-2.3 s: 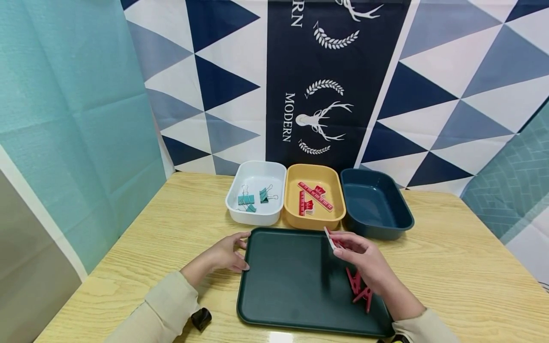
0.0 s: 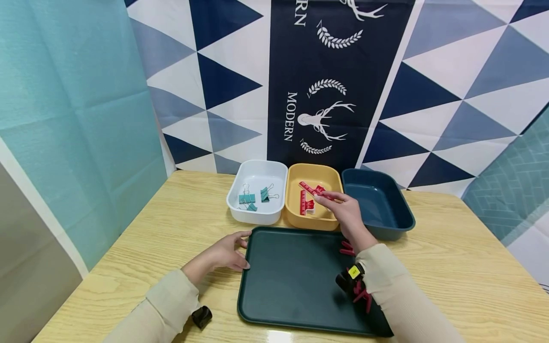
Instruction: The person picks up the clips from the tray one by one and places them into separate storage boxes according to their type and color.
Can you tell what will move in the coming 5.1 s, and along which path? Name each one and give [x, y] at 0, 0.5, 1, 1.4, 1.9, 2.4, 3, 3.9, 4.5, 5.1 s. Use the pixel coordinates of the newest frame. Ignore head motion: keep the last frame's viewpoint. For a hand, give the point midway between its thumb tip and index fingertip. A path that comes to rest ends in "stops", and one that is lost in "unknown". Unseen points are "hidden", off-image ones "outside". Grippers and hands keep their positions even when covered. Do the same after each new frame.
red and white bag sealing clip: [319, 195] [317, 193] [308, 204] [323, 211] stops
right hand: [329, 195] [326, 191] [324, 190] [327, 186] [334, 182] [338, 184] [341, 191] [348, 207] [354, 221] [356, 239]

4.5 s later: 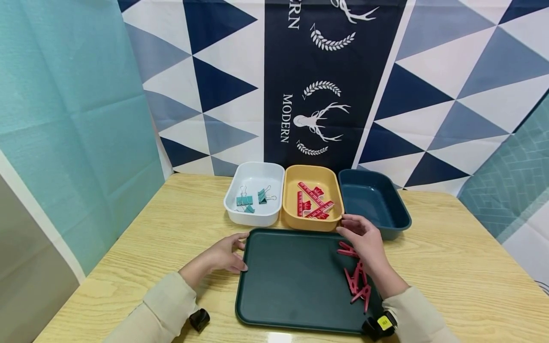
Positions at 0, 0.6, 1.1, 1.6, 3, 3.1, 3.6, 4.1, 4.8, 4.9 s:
pink-red clothespin: [347, 251] [347, 251] [345, 249] [347, 247] [350, 222] [350, 220] [361, 208] [364, 202] [364, 198] [364, 198]
right hand: [350, 221] [353, 239] [349, 250] [351, 238] [361, 210] [362, 208] [372, 198] [376, 193] [374, 188] [373, 187]

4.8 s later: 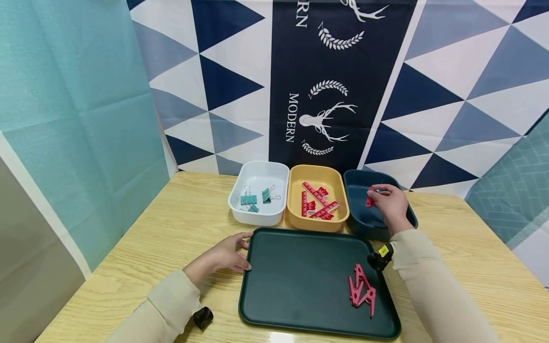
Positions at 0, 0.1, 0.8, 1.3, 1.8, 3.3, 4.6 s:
pink-red clothespin: [370, 199] [370, 199] [370, 197] [361, 210] stops
right hand: [380, 189] [379, 189] [379, 189] [383, 185] [379, 187] [364, 203] [362, 255]

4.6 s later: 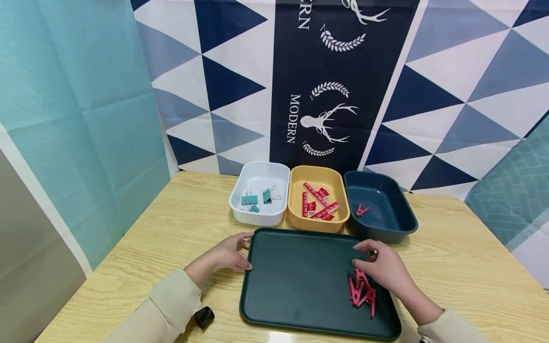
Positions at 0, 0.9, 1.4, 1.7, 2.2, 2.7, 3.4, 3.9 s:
pink-red clothespin: [360, 277] [360, 278] [361, 281] [363, 275] [367, 265] [370, 253] [377, 234] [382, 226]
right hand: [363, 256] [361, 279] [363, 275] [364, 269] [368, 257] [374, 243] [384, 223] [388, 214]

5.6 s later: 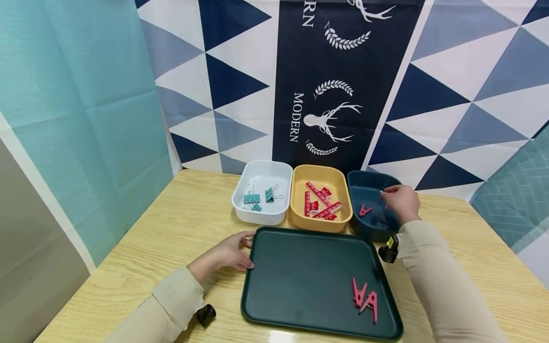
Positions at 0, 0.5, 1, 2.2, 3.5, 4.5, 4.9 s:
pink-red clothespin: [387, 199] [382, 214] stops
right hand: [393, 194] [400, 190] [394, 193] [386, 205] [373, 249] [357, 292] [355, 298]

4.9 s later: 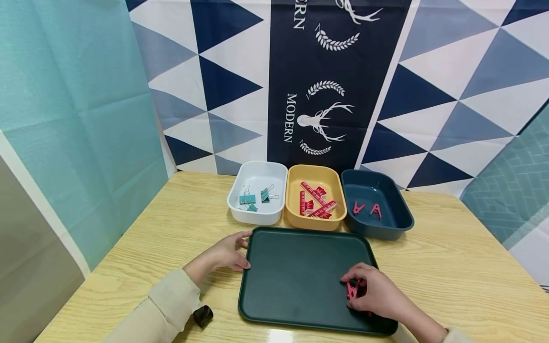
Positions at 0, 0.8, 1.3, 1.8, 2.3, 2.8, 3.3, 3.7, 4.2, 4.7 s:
pink-red clothespin: [353, 292] [351, 283] [357, 268] [365, 251] [368, 237] [371, 223] [378, 212] hidden hidden hidden
right hand: [351, 294] [352, 282] [359, 266] [366, 249] [371, 233] [375, 221] [378, 209] [380, 201] [382, 198] [387, 195]

